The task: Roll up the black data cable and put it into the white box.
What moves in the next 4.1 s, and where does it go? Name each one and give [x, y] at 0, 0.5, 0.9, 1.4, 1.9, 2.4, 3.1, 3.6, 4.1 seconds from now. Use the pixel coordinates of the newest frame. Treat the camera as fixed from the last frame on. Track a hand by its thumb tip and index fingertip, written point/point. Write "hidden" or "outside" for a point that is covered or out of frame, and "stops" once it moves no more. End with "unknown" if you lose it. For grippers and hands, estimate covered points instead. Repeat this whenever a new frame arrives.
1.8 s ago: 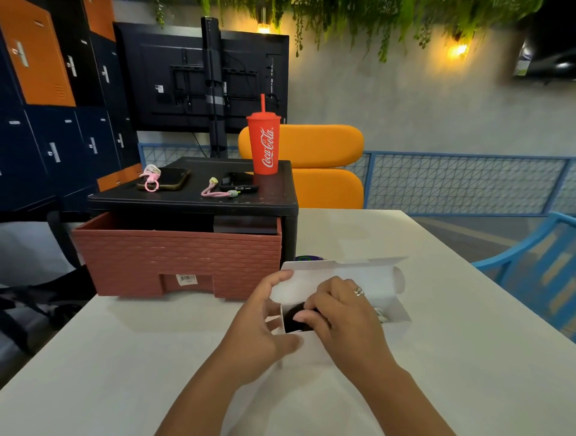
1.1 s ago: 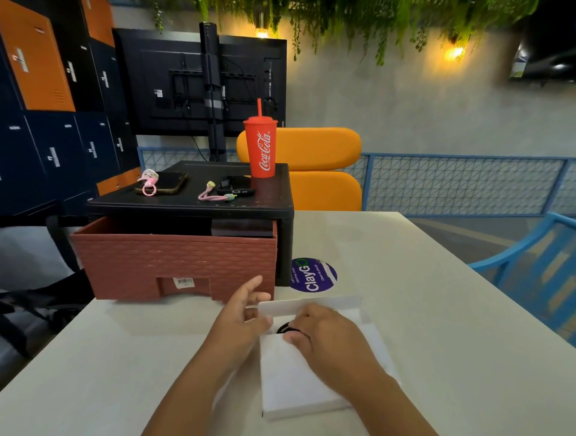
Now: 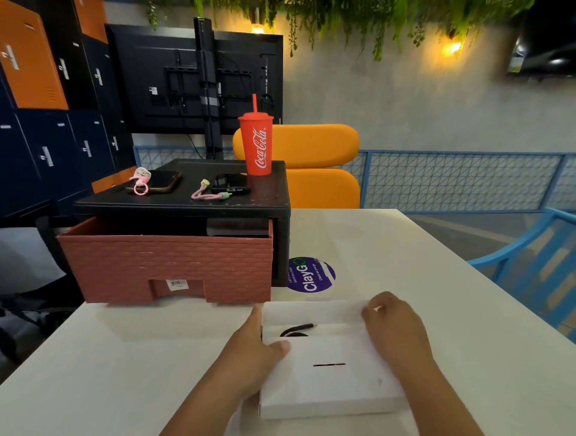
white cardboard box: [328, 364] [324, 352] [324, 350] [333, 346] [323, 346] [321, 349] [317, 354] [313, 354] [310, 355]
left hand: [289, 341]/[277, 303] [277, 313]/[266, 290] [287, 317]/[258, 282] [308, 333]/[268, 276] [309, 336]/[278, 293] [316, 394]/[298, 295] [313, 389]/[301, 309] [321, 388]/[316, 307] [315, 391]/[309, 303]
right hand: [367, 305]/[366, 308] [369, 284]/[364, 303] [376, 274]/[354, 284] [414, 262]/[368, 266] [334, 308]/[339, 296] [323, 326]/[338, 305] [317, 345]/[318, 311] [312, 399]/[312, 301] [307, 404]/[305, 315]

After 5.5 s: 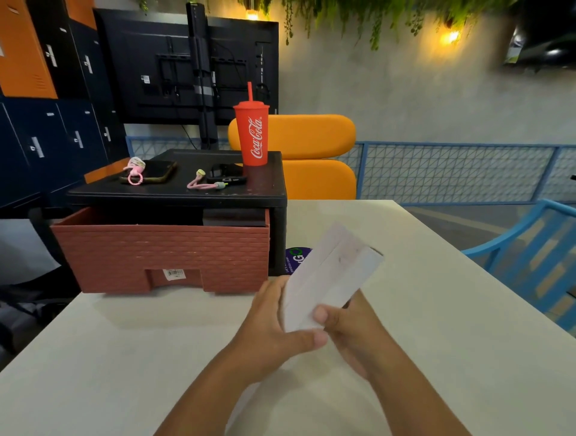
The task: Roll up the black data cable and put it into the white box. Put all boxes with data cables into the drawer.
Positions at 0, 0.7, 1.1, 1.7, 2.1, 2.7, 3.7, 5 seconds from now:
white cardboard box: [326, 280] [330, 323] [331, 329] [327, 311] [333, 297] stops
red-brown plastic drawer: [167, 253] [167, 253] [167, 253] [167, 253] [167, 253] [167, 253] [179, 248] [169, 294]
left hand: [328, 341]/[311, 281] [323, 350]/[297, 262] [326, 350]/[298, 280] [330, 335]/[297, 274] [317, 311]/[297, 274] [307, 309]/[298, 284] [148, 200]/[161, 187] [148, 195]/[168, 190]
right hand: [301, 332]/[299, 268] [346, 364]/[325, 279] [329, 372]/[326, 285] [343, 290]/[338, 273] [343, 295]/[349, 299] [344, 284]/[353, 311] [233, 227]/[240, 222] outside/[167, 366]

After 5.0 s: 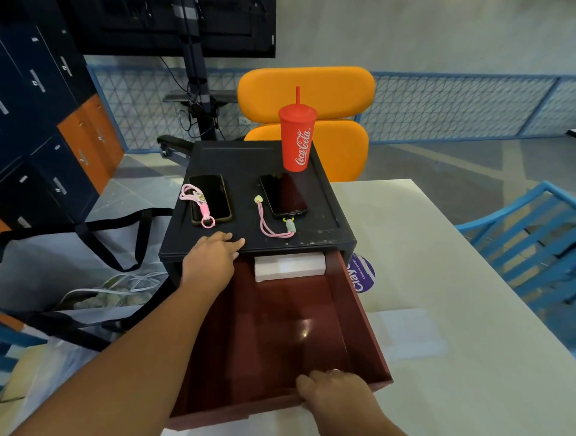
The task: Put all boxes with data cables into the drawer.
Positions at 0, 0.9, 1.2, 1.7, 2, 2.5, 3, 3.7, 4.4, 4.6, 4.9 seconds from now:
white cardboard box: [405, 334] [405, 334] [418, 340] [417, 284] [356, 286] [305, 317] [309, 301] [308, 281] [343, 278] stops
red-brown plastic drawer: [275, 337] [279, 333] [279, 333] [279, 333] [279, 333] [279, 333] [279, 333] [279, 333] [284, 338] [281, 320] [275, 295]
left hand: [232, 247]/[243, 234] [408, 294]/[403, 267] [418, 308]/[406, 286] [382, 257]/[360, 239] [306, 259]/[303, 250] [277, 303]/[257, 295] [291, 332]/[261, 266] [305, 307]/[291, 275] [318, 389]/[326, 362] [314, 348]/[310, 311] [296, 295]/[280, 252]
right hand: outside/[319, 418] [416, 368]/[395, 305] [425, 372]/[399, 312] [425, 318]/[409, 254] [366, 319]/[351, 241] [346, 273]/[350, 252] [340, 253]/[343, 225] [340, 234]/[338, 231] [339, 233]/[333, 224] stops

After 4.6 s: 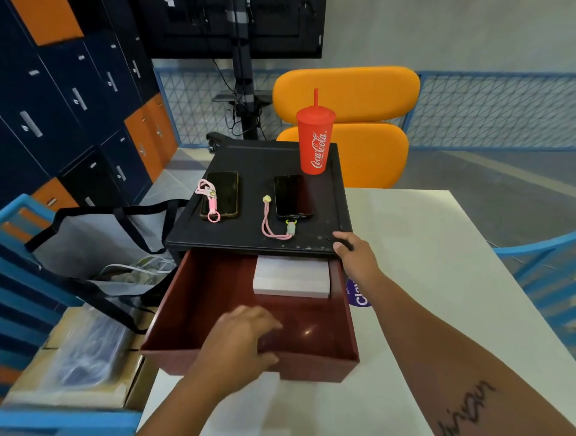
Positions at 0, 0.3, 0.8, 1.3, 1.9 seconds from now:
red-brown plastic drawer: [256, 319] [258, 294] [264, 285] [265, 273] [267, 272]
left hand: [285, 353]/[290, 315] [280, 297]/[271, 253] [228, 292]/[231, 233] [223, 270]/[219, 248] [230, 260]/[225, 235]
right hand: [338, 241]/[335, 231] [338, 240]/[334, 230] [298, 295]/[312, 241] [321, 274]/[311, 240] [313, 269]/[309, 240]

